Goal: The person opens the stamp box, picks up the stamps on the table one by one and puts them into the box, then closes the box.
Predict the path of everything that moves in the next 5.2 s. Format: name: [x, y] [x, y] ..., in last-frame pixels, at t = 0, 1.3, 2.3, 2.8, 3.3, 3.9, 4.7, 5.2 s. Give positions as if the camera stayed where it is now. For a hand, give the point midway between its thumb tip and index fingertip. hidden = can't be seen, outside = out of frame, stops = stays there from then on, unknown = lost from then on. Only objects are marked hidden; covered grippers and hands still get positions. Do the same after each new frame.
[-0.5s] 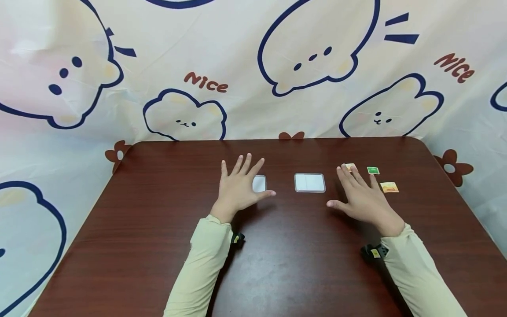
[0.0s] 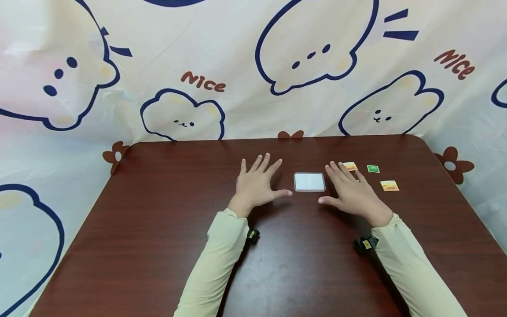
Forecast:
left hand: [281, 176] [297, 178] [294, 182] stops
right hand: [318, 183] [308, 181] stops

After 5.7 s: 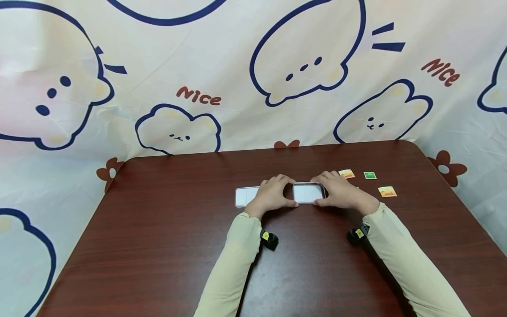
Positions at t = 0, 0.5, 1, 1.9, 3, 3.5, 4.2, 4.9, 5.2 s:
clear plastic box lid: [309, 193] [309, 196] [313, 211] [316, 235] [307, 241] stops
left hand: [292, 193] [291, 194] [291, 193] [292, 194] [293, 192] [275, 183] [244, 188] [237, 195] [236, 196]
right hand: [307, 191] [309, 196] [312, 210] [314, 233] [312, 226] [302, 209] [274, 200] [256, 198] [254, 198]

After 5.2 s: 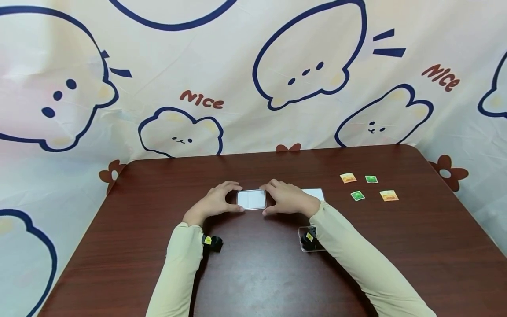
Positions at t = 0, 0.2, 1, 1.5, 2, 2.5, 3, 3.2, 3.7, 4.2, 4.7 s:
clear plastic box lid: [251, 200] [251, 199] [250, 199] [250, 199] [250, 200] [251, 201] [253, 208] [255, 214] [255, 235] [253, 245] [252, 247]
right hand: [256, 200] [255, 200] [254, 199] [254, 200] [255, 200] [257, 200] [260, 208] [261, 213] [261, 232] [259, 241] [258, 245]

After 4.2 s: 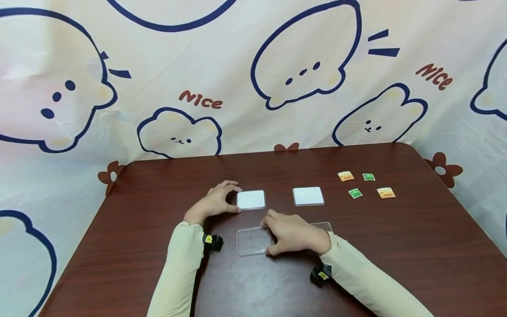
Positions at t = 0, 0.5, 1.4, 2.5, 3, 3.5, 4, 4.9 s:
clear plastic box lid: [253, 241] [253, 243] [269, 251] stops
small green stamp: [355, 193] [355, 193] [355, 193] [355, 193] [355, 193] [355, 194] [355, 195] [325, 193]
left hand: [237, 200] [236, 200] [237, 197] [282, 188] [291, 192] [292, 195] stops
right hand: [259, 240] [258, 243] [269, 227] [342, 194] [349, 194] [350, 192] [350, 194] [320, 194]

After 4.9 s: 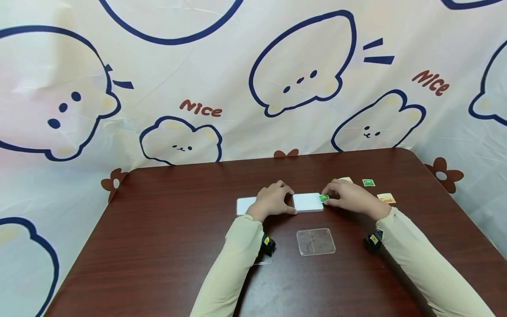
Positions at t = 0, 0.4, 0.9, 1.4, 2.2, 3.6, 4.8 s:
small green stamp: [324, 198] [310, 200] [303, 200] stops
right hand: [319, 199] [306, 201] [299, 201] [298, 201] [316, 193] [364, 180] [362, 183]

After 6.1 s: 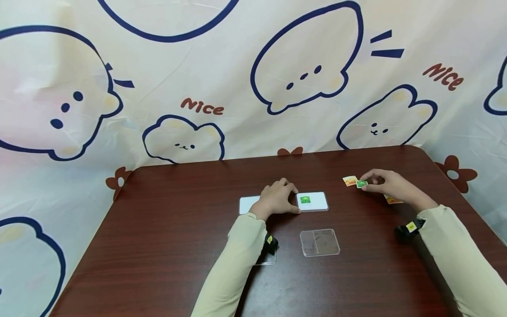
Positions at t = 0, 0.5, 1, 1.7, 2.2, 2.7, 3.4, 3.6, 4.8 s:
small green stamp: [361, 184] [337, 191] [324, 196] [319, 198] stops
right hand: [355, 184] [332, 192] [320, 197] [314, 198] [313, 199] [316, 197] [334, 189] [337, 188] [348, 182]

